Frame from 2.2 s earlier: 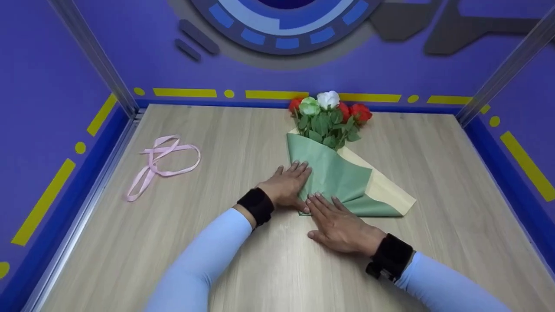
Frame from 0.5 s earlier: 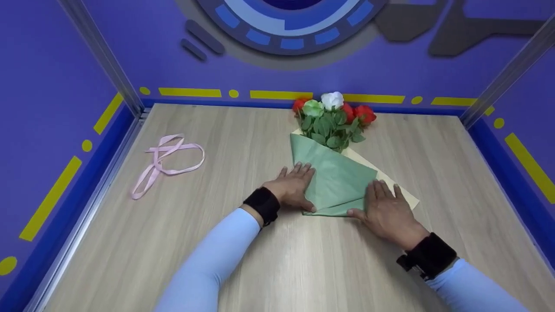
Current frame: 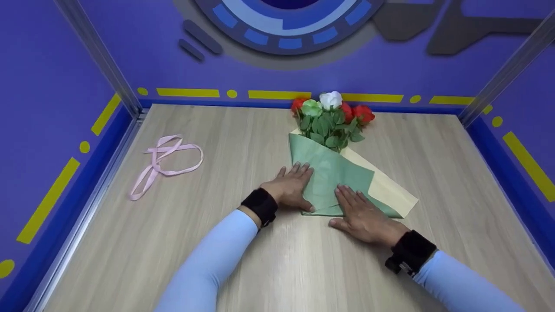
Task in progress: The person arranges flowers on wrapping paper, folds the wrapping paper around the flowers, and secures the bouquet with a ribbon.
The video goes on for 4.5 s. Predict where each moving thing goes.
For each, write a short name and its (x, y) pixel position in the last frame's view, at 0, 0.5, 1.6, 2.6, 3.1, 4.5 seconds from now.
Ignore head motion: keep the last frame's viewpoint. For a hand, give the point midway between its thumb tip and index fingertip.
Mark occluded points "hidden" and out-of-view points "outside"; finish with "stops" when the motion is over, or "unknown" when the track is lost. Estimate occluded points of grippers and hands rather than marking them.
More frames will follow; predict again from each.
green and cream wrapping paper: (336, 177) (336, 175) (337, 177) (340, 177) (340, 177) (327, 168)
right hand: (336, 208) (341, 204) (390, 199) (404, 181) (379, 198) (343, 190)

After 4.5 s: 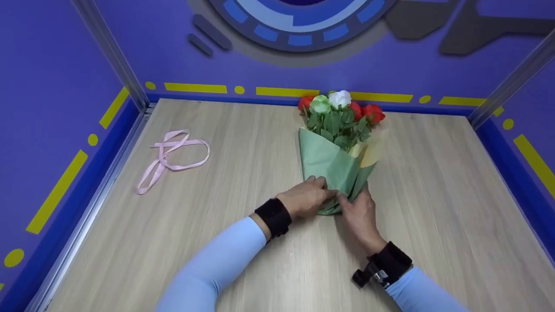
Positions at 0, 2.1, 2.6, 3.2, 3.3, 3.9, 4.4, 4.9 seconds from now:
green and cream wrapping paper: (334, 167) (313, 163) (311, 169) (311, 170) (312, 169) (312, 164) stops
bunch of red, white and green roses: (338, 119) (323, 116) stops
left hand: (334, 201) (294, 167) (284, 171) (275, 165) (278, 160) (317, 202) stops
right hand: (350, 189) (312, 193) (326, 188) (323, 197) (323, 197) (326, 199) (326, 193) (325, 180)

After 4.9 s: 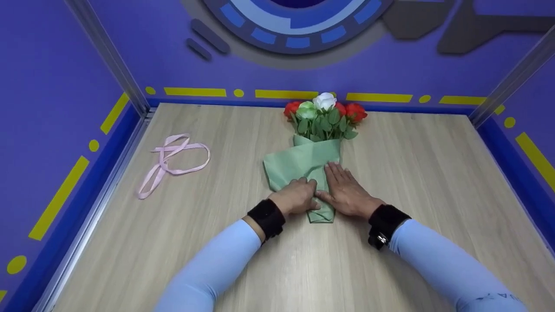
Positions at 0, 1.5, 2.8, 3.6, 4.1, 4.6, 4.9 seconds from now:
left hand: (320, 200) (320, 198) (319, 201) (314, 206) (273, 189) unknown
right hand: (326, 182) (330, 163) (343, 156) (322, 213) (322, 214) (320, 201) (321, 200)

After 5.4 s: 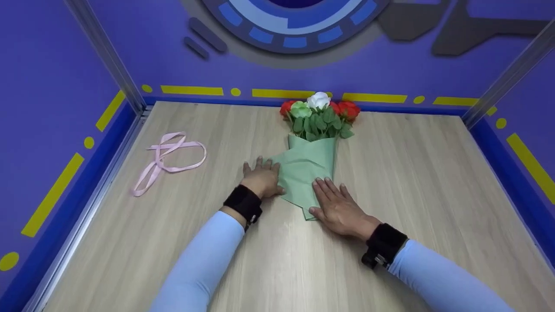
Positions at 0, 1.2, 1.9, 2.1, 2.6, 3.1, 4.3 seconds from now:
green and cream wrapping paper: (308, 167) (307, 163) (350, 165) (362, 165) (386, 164) stops
bunch of red, white and green roses: (318, 118) (318, 118) (361, 119) (371, 119) (398, 120) stops
left hand: (285, 179) (293, 192) stops
right hand: (317, 199) (302, 193) (347, 192) (361, 191) (385, 191) (384, 184) (370, 191)

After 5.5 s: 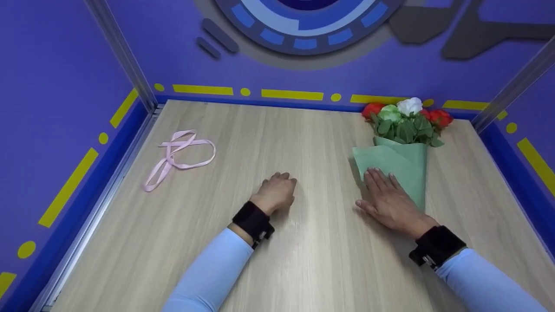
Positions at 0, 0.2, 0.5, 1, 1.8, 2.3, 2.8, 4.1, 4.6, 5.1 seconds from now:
pink ribbon: (176, 155) (176, 155) (176, 155) (176, 155) (173, 156) (228, 168) (283, 188) (301, 211) (298, 210) (296, 207)
left hand: (296, 191) (296, 191) (296, 190) (294, 190) (213, 169) (296, 200) (271, 195) (202, 199) (194, 213) (227, 203)

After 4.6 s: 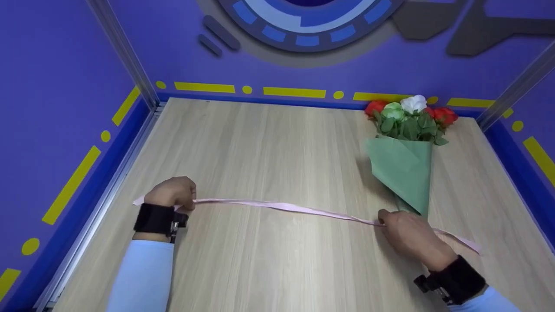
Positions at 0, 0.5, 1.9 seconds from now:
left hand: (195, 211) (229, 201) (240, 216)
right hand: (390, 228) (402, 205) (412, 189)

